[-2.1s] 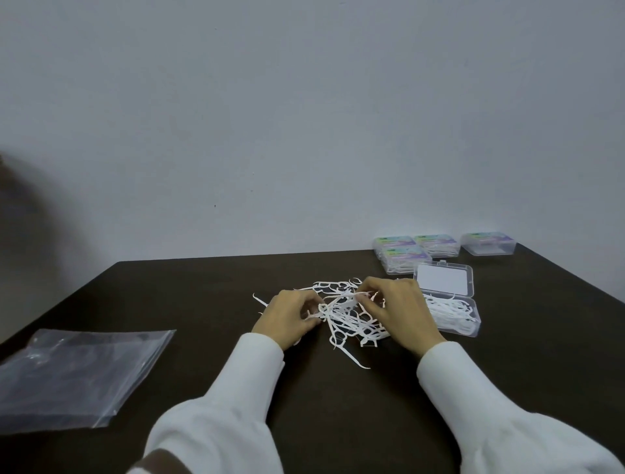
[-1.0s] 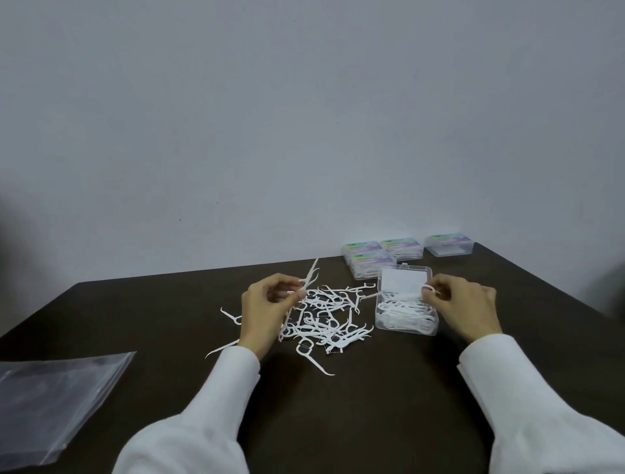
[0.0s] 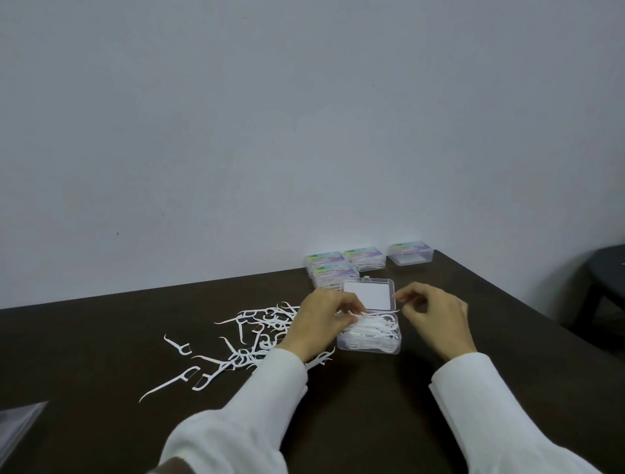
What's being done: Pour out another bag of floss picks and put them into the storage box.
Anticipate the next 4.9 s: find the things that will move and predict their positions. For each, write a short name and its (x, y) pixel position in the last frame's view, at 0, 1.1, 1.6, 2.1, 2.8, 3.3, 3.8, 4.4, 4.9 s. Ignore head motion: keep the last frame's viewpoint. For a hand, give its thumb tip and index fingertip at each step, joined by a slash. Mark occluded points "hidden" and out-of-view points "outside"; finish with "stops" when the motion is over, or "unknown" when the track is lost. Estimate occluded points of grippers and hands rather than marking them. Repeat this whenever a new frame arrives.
clear plastic floss pick box: (371, 327) (371, 327) (371, 327) (371, 327) (377, 322) (376, 323) (376, 322) (395, 289) (381, 273)
left hand: (356, 315)/(365, 308) (340, 313)/(343, 306) (351, 314)/(358, 306) (355, 315)/(365, 302) (335, 310)/(345, 288) (356, 306)/(357, 301) (365, 318)/(357, 296) (370, 302)/(369, 271) (351, 267)/(360, 262)
right hand: (400, 301)/(391, 296) (373, 322)/(369, 309) (387, 316)/(375, 317) (389, 318)/(387, 317) (399, 299)/(391, 297) (393, 313)/(393, 306) (395, 319)/(396, 302) (405, 292)/(403, 273) (387, 276)/(384, 262)

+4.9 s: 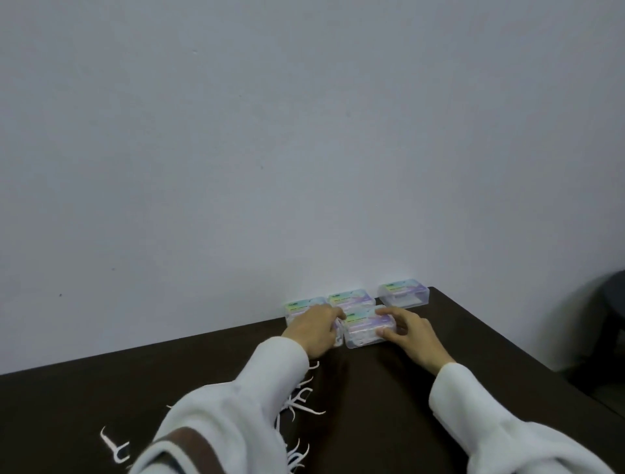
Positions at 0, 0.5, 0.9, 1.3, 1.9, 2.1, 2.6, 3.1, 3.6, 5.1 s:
clear plastic floss pick box: (403, 293) (402, 293) (422, 309) (440, 350) (420, 395) (395, 398) (365, 419) (368, 444) (386, 433) (381, 433)
pile of white floss picks: (295, 406) (295, 406) (295, 406) (295, 406) (295, 406) (295, 406) (295, 406) (295, 406) (282, 387) (245, 453)
left hand: (333, 322)/(345, 312) (329, 310)/(344, 303) (353, 319)/(355, 310) (409, 356)/(412, 334) (395, 394)/(403, 359) (378, 401)/(390, 367) (333, 431)/(341, 396) (322, 407)/(326, 363) (251, 435)/(259, 395) (186, 442)/(194, 393)
right hand: (376, 330)/(372, 311) (403, 310)/(392, 281) (416, 322)/(404, 295) (439, 364)/(426, 334) (419, 414)/(420, 372) (398, 408)/(400, 363) (360, 432)/(382, 389) (384, 461)/(381, 392) (393, 436)/(411, 383) (222, 452)/(222, 438)

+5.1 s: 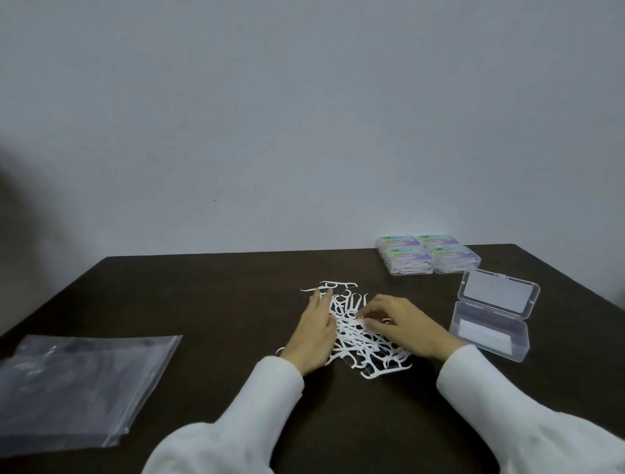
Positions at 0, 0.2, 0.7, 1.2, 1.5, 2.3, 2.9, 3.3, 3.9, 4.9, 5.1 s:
pile of white floss picks: (355, 332) (349, 333) (350, 331) (369, 323) (396, 320) (396, 320) (396, 320) (396, 320) (396, 320) (379, 337) (377, 341)
small bunch of white floss picks: hidden hidden hidden hidden (352, 306) (462, 281) (488, 312) (499, 322) (486, 328) stops
small bunch of white floss picks: hidden hidden hidden hidden (394, 311) (479, 329) hidden hidden hidden hidden hidden
left hand: (330, 308)/(329, 281) (320, 315)/(335, 289) (347, 347)/(343, 309) (345, 323)/(348, 316) (339, 313)/(342, 304) (453, 287)/(450, 280) (478, 313)/(486, 304) (466, 314)/(478, 304) (389, 310)/(400, 299) (353, 347)/(351, 311) (353, 368)/(348, 307)
right hand: (358, 317)/(352, 312) (349, 348)/(347, 307) (363, 343)/(353, 317) (373, 329)/(370, 320) (393, 315)/(388, 307) (490, 318)/(481, 309) (512, 348)/(507, 337) (509, 313)/(514, 307) (463, 337)/(456, 332) (391, 387)/(403, 339) (393, 377)/(394, 340)

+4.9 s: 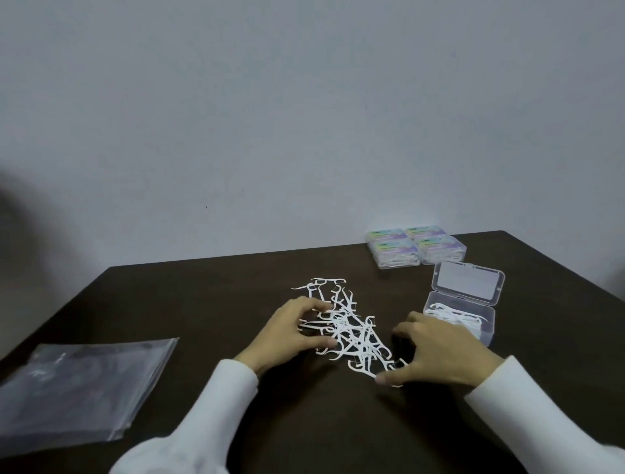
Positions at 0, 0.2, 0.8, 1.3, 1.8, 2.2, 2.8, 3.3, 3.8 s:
small bunch of white floss picks: hidden hidden hidden hidden (395, 301) (466, 294) (475, 301) (455, 314) hidden
left hand: (338, 340)/(336, 306) (339, 360)/(335, 303) (354, 362)/(336, 310) (320, 332)/(332, 320) (338, 293)/(344, 284) (421, 285)/(428, 274) (453, 304)/(460, 287) (407, 294)/(418, 281) (403, 310)/(406, 293)
right hand: (372, 376)/(387, 330) (375, 367)/(378, 331) (362, 353)/(342, 306) (363, 334)/(356, 321) (402, 309)/(399, 303) (475, 300)/(474, 297) (483, 298)/(478, 294) (471, 310)/(460, 289) (484, 320)/(473, 314)

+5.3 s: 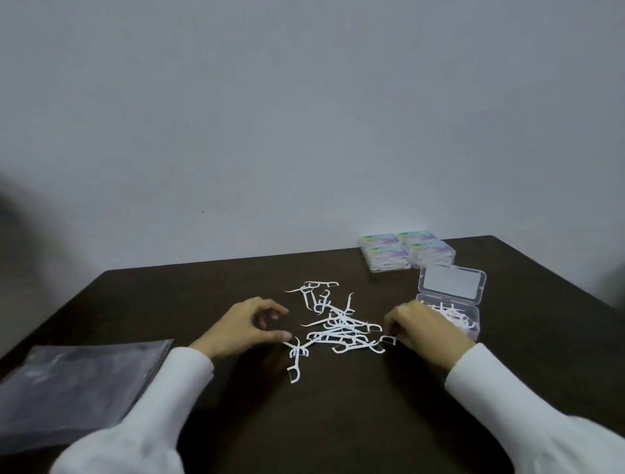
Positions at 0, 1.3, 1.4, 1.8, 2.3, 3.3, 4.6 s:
pile of white floss picks: (334, 330) (336, 339) (337, 340) (343, 344) (344, 346) (377, 357) (377, 357)
small bunch of white floss picks: hidden hidden hidden hidden hidden (369, 315) (447, 313)
left hand: (298, 339)/(292, 310) (305, 307)/(310, 292) (326, 320)/(320, 301) (342, 360)/(342, 321) (322, 354)/(334, 324) (337, 309)/(343, 303) (437, 302)/(445, 293)
right hand: (398, 331)/(384, 334) (328, 322)/(325, 314) (334, 345)/(327, 316) (358, 348)/(344, 327) (358, 355)/(346, 329) (397, 322)/(388, 312) (484, 339)/(495, 334)

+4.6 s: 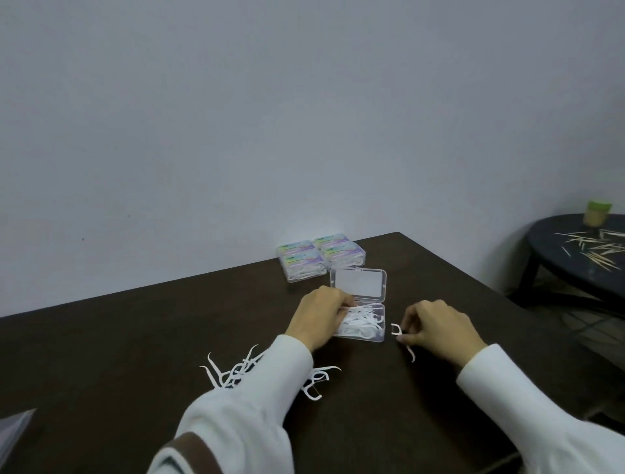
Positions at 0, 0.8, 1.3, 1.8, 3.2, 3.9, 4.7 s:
pile of white floss picks: (244, 371) (244, 371) (244, 371) (244, 371) (244, 371) (273, 382) (281, 357)
small bunch of white floss picks: hidden hidden hidden hidden (243, 371) (268, 360) (269, 353)
left hand: (349, 305)/(357, 295) (334, 311)/(336, 305) (335, 313)/(344, 312) (336, 316)/(351, 316) (249, 337)/(238, 330) (266, 371)/(257, 352) (279, 352)/(273, 350)
right hand: (392, 334)/(401, 328) (366, 301)/(367, 300) (375, 315)/(363, 306) (370, 320)/(367, 320) (290, 387)/(297, 351) (311, 376)/(313, 360) (364, 316)/(358, 301)

